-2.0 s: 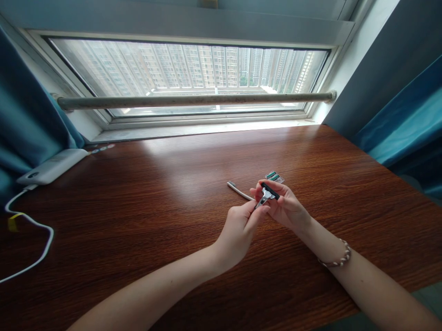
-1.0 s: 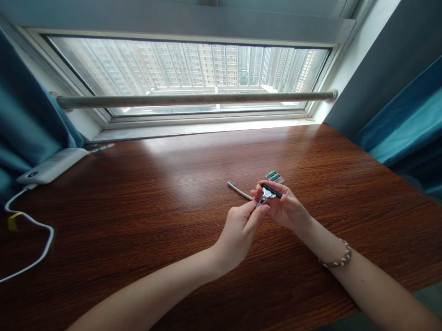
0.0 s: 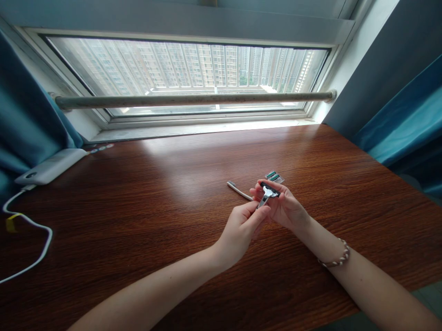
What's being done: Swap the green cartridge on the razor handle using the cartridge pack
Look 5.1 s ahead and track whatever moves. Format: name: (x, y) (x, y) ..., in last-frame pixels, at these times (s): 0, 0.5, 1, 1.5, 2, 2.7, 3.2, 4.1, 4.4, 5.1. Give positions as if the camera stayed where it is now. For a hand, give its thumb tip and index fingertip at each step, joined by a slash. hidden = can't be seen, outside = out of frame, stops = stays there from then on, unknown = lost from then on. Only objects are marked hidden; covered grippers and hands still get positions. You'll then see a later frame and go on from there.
gray and black razor handle: (264, 200) (263, 200) (265, 202) (266, 204) (263, 200) (238, 198) (240, 192) (252, 204) (252, 195) (239, 187)
green razor cartridge: (271, 188) (271, 188) (273, 192) (274, 193) (271, 190) (239, 173) (245, 174) (261, 184) (259, 186) (244, 175)
left hand: (270, 207)/(267, 223) (269, 205)/(264, 223) (271, 207)/(267, 226) (272, 209)/(267, 229) (269, 205)/(265, 223) (242, 185)/(248, 190) (241, 184)/(244, 198) (254, 196)/(256, 209) (254, 197)/(253, 208) (241, 188)/(244, 201)
right hand: (281, 196)/(262, 182) (282, 195)/(263, 181) (282, 201)/(265, 183) (283, 202)/(265, 185) (282, 197)/(262, 182) (277, 174)/(267, 179) (258, 195)/(259, 196) (264, 190)/(260, 185) (263, 190)/(260, 185) (256, 193)/(257, 184)

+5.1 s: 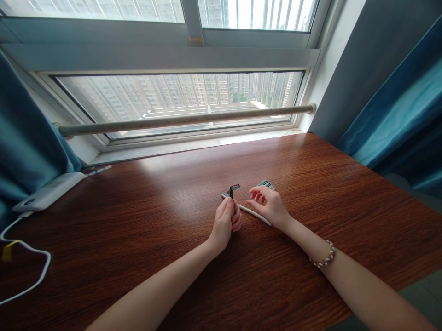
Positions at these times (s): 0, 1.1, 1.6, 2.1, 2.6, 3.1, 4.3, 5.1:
gray and black razor handle: (231, 198) (222, 196) (223, 195) (222, 195) (223, 191) (224, 191) (224, 192) (237, 204)
green razor cartridge: (235, 187) (225, 182) (225, 182) (226, 182) stops
slim white handle with gray tip: (247, 210) (239, 202) (266, 178) (283, 169) (314, 170) (313, 167) (304, 175) (302, 180)
clear pack of green cartridges: (267, 185) (267, 185) (263, 185) (281, 174) (310, 174) (311, 173) (315, 175) (315, 175)
left hand: (233, 199)/(236, 211) (233, 196)/(233, 198) (234, 196)/(235, 198) (234, 196)/(229, 202) (229, 192)/(231, 201) (230, 193)/(232, 202) (229, 193)/(232, 203) (232, 193)/(243, 195)
right hand: (248, 202)/(248, 194) (245, 211)/(243, 209) (264, 188)/(273, 185) (282, 178)/(290, 179) (313, 179)/(321, 178) (312, 176)/(319, 171) (306, 179)/(307, 176) (240, 217)/(241, 216)

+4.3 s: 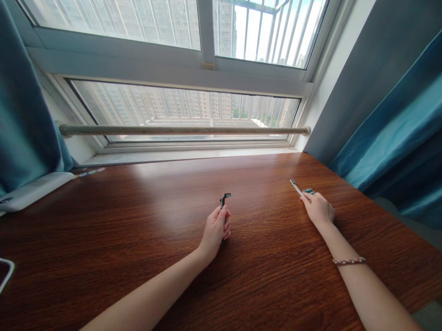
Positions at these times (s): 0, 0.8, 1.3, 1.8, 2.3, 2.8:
gray and black razor handle: (222, 204) (234, 218) (285, 192) (299, 192) stops
green razor cartridge: (227, 195) (228, 195) (278, 177) (291, 182) (291, 182) (294, 182)
left hand: (227, 206)/(229, 217) (230, 206)/(240, 209) (237, 210)/(245, 212) (237, 210)/(246, 212) stops
right hand: (302, 197)/(303, 194) (236, 232)/(237, 231) (290, 202)/(289, 205) (302, 203)/(302, 204) stops

